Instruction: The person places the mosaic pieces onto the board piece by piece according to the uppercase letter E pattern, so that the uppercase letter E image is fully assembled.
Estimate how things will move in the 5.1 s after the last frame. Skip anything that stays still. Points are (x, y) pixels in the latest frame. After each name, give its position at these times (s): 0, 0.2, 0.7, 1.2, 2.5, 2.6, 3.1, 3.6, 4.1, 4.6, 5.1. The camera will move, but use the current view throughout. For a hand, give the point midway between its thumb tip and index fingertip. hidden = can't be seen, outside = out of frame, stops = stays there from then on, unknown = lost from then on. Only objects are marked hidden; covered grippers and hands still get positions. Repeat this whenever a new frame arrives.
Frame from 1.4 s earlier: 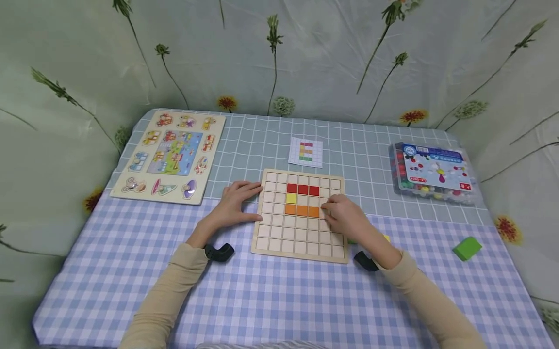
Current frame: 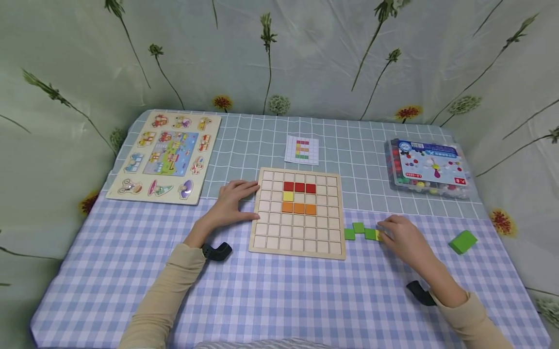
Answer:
yellow square mosaic tile: (379, 235) (380, 235) (379, 233) (351, 220) (288, 219) stops
right hand: (378, 233) (377, 238) (376, 237) (348, 224) (285, 223) (284, 222) (281, 219) (295, 216) (334, 219) (356, 223) (358, 229)

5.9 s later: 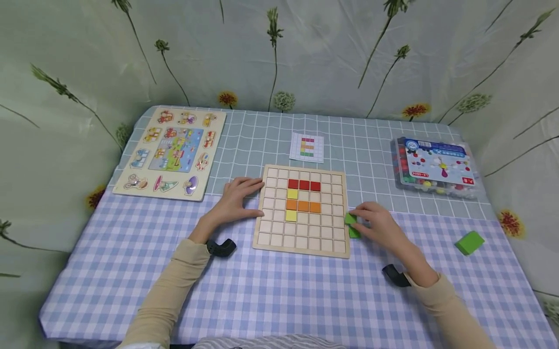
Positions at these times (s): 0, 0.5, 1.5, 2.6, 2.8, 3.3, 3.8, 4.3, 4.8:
green square mosaic tile: (350, 219) (323, 219) (305, 218) (292, 227) stops
right hand: (349, 221) (321, 221) (302, 221) (289, 230) (286, 232) (290, 221) (294, 218) (324, 219) (353, 225)

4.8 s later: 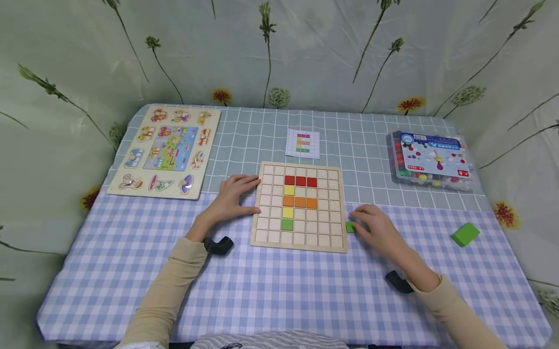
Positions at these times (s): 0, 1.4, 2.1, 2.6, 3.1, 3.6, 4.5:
green square mosaic tile: (350, 227) (326, 221) (302, 225) stops
right hand: (349, 220) (326, 222) (301, 228) (300, 227) (332, 223) (363, 222) (369, 231)

